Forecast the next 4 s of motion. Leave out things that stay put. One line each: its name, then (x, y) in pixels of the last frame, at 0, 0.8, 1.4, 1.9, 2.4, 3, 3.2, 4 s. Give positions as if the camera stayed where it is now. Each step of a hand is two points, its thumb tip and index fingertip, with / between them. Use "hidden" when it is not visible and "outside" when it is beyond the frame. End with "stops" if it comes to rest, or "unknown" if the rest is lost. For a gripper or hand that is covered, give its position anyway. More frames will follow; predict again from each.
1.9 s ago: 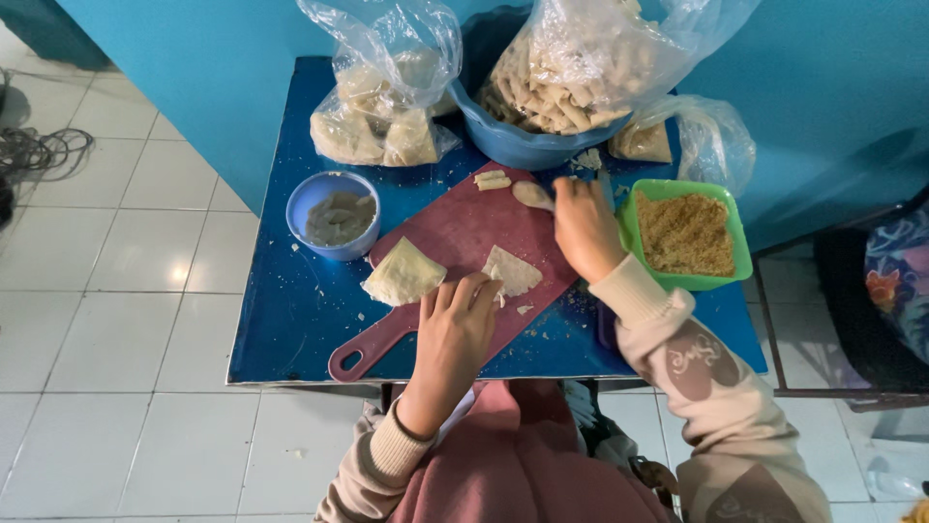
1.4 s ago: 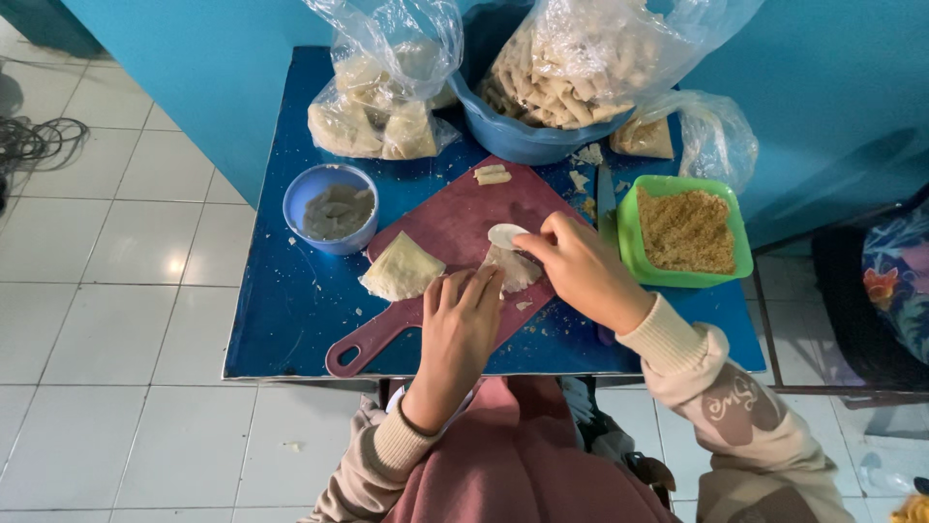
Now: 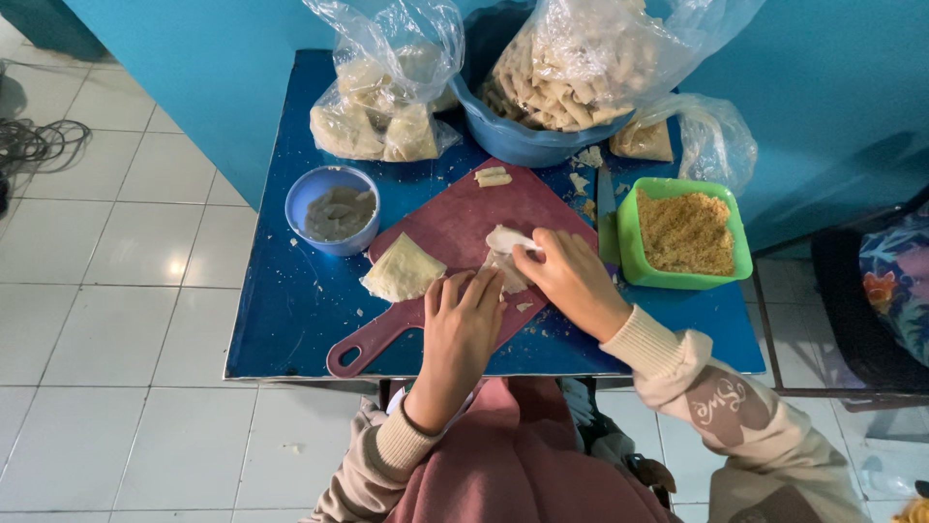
white plastic spoon: (515, 243) (533, 200) stops
left hand: (502, 304)/(499, 272) (503, 304)/(500, 274) (488, 288)/(493, 263) (475, 286)/(464, 283) (482, 286)/(468, 286) (490, 282)/(481, 283) (496, 279)/(486, 278) (506, 281)/(504, 271)
right hand: (533, 268)/(518, 250) (544, 239)/(545, 228) (660, 254)/(658, 247) (641, 228)/(645, 235) (496, 276)/(499, 269) (509, 279)/(508, 266) (530, 258)/(529, 251) (522, 268)/(534, 257)

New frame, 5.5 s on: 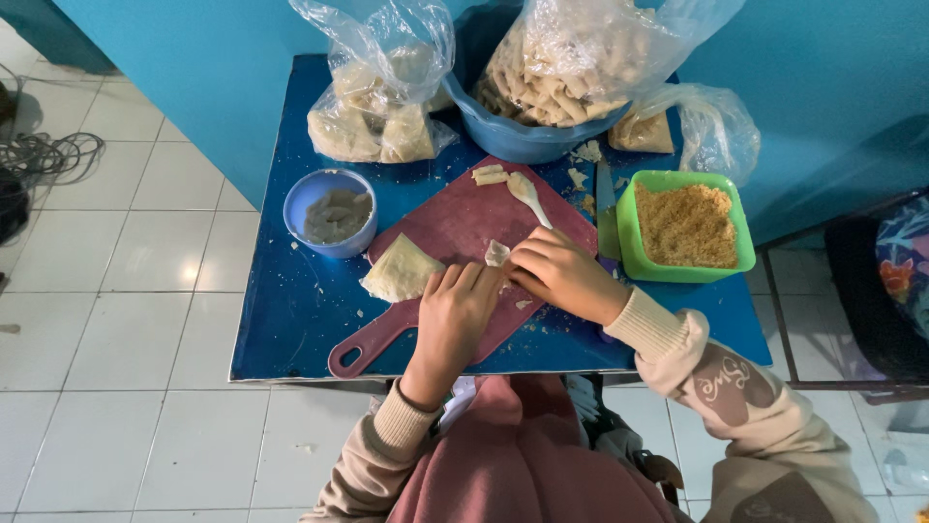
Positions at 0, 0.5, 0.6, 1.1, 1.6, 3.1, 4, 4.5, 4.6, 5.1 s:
left hand: (500, 285)/(495, 282) (503, 282)/(493, 283) (499, 277)/(491, 280) (492, 275)/(489, 270) (491, 287)/(493, 275) (491, 278)/(494, 266) (497, 265)/(496, 257) (500, 266)/(499, 256) (499, 267)/(500, 257) (492, 270)/(493, 259)
right hand: (512, 278)/(511, 264) (517, 283)/(509, 270) (518, 291)/(515, 270) (519, 287)/(508, 278) (516, 280)/(508, 271) (499, 263)/(502, 254) (516, 273)/(508, 259) (513, 263)/(510, 248) (517, 265)/(512, 251) (513, 272)/(510, 257)

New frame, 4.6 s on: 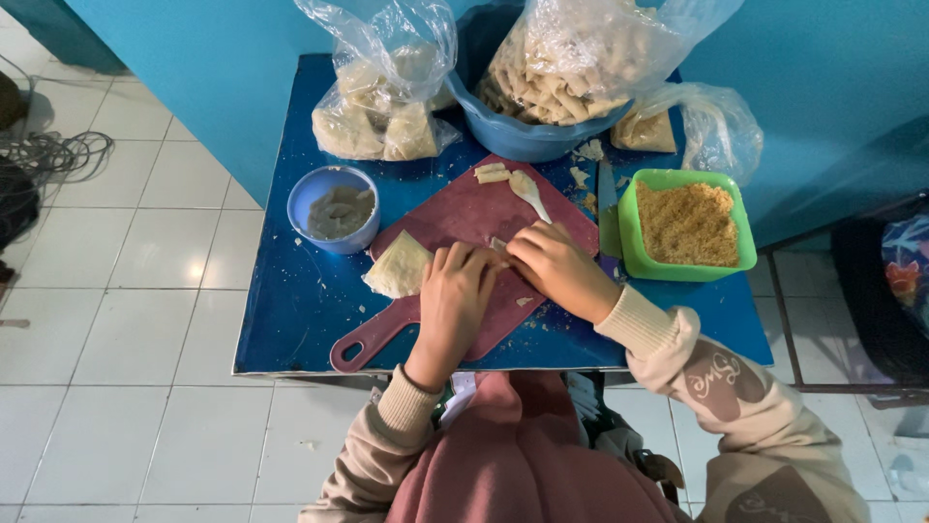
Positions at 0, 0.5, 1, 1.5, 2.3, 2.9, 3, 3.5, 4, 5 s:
thin pastry wrapper: (499, 250) (498, 256) (498, 263) (500, 254) (487, 240) (485, 201) stops
thin pastry wrapper: hidden hidden hidden hidden hidden (405, 261) (407, 263) (476, 265) (502, 283) (502, 283)
left hand: (497, 269)/(498, 259) (490, 271)/(491, 261) (491, 270)/(493, 245) (483, 265)/(488, 249) (399, 284)/(398, 249) (426, 273)/(419, 275) (419, 269)/(412, 271) (478, 270)/(468, 270) (483, 308)/(493, 290) (483, 308)/(486, 291)
right hand: (516, 267)/(510, 253) (511, 274)/(508, 259) (513, 265)/(511, 247) (514, 256)/(504, 243) (499, 248)/(491, 237) (478, 271)/(460, 261) (469, 279)/(444, 262) (534, 217)/(540, 195) (568, 228)/(552, 206) (556, 231)/(552, 222)

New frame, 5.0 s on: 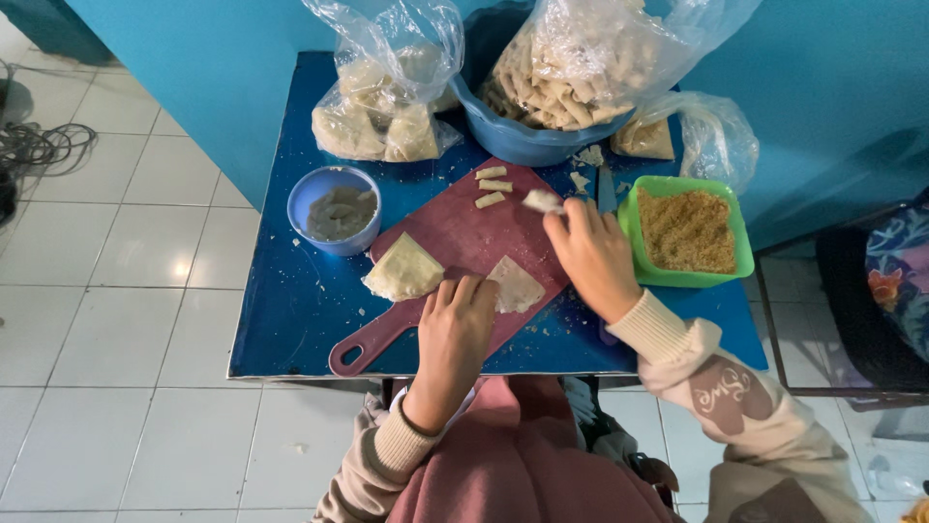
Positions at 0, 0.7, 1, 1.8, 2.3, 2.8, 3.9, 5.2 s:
left hand: (487, 307)/(492, 290) (486, 289)/(478, 286) (491, 289)/(480, 281) (487, 294)/(474, 281) (498, 303)/(472, 284) (488, 291)/(473, 288) (487, 290)/(473, 289) (500, 296)/(493, 283)
right hand: (563, 229)/(558, 220) (667, 227)/(680, 230) (657, 241)/(659, 233) (615, 224)/(615, 230) (512, 292)/(506, 276) (509, 288)/(503, 273) (505, 295)/(502, 281) (530, 294)/(535, 282)

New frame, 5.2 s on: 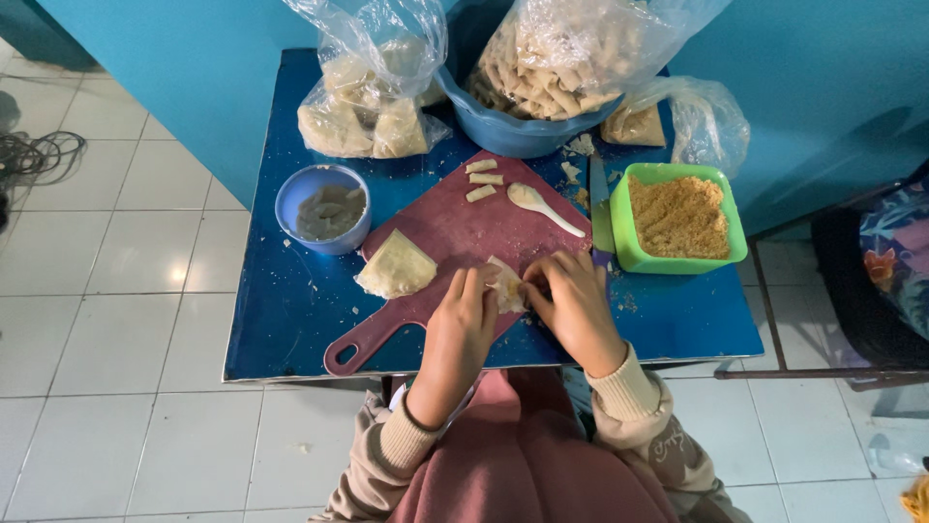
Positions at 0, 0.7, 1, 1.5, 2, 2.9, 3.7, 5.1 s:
thin pastry wrapper: (502, 286) (502, 285) (500, 284) (501, 285) (498, 278) (496, 274) (496, 270) (458, 208)
left hand: (494, 293)/(486, 280) (499, 298)/(492, 280) (500, 298)/(490, 282) (504, 302)/(492, 286) (495, 301)/(488, 296) (492, 282)/(490, 276) (487, 283)/(490, 275) (427, 275)/(415, 258)
right hand: (524, 289)/(529, 277) (521, 284)/(519, 273) (515, 290)/(508, 275) (526, 303)/(504, 285) (515, 315)/(504, 290) (506, 284)/(510, 274) (511, 284)/(506, 271) (476, 224)/(466, 190)

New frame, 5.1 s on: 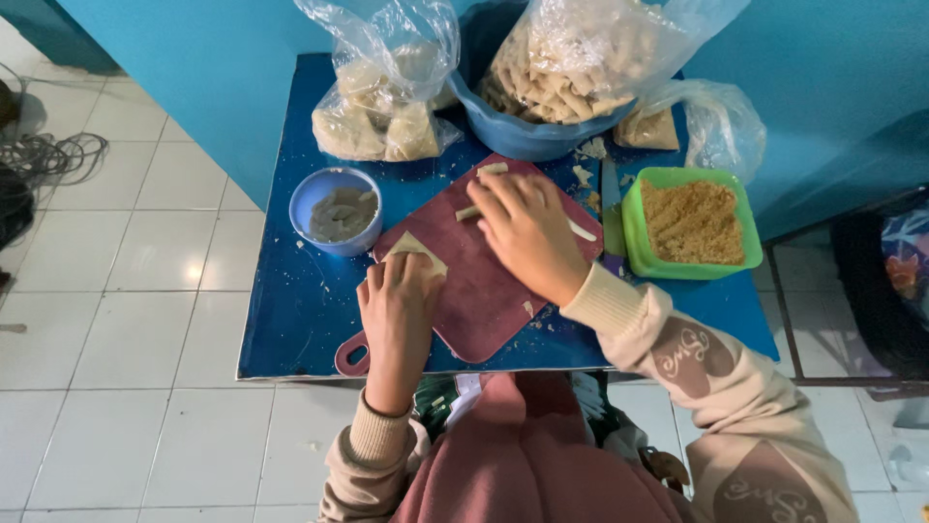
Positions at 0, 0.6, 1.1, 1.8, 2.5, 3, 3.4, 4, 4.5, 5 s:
white plastic spoon: (572, 227) (572, 227) (572, 227) (547, 205) (526, 257) (527, 229) (546, 215) stops
thin pastry wrapper: hidden (416, 259) (367, 260) (519, 270) (520, 285) stops
left hand: (436, 278)/(424, 261) (418, 262)/(414, 255) (339, 239)/(337, 237) (518, 266)/(509, 266) (500, 303)/(500, 287) (497, 299)/(499, 285) (496, 300)/(498, 287) (493, 295)/(479, 293) stops
right hand: (485, 228)/(476, 194) (472, 292)/(439, 270) (481, 288)/(443, 268) (553, 224)/(555, 193) (552, 270)/(524, 259) (535, 249)/(539, 239) (557, 244)/(556, 235) (651, 232)/(653, 226) (669, 218)/(668, 221) (530, 274)/(533, 269)

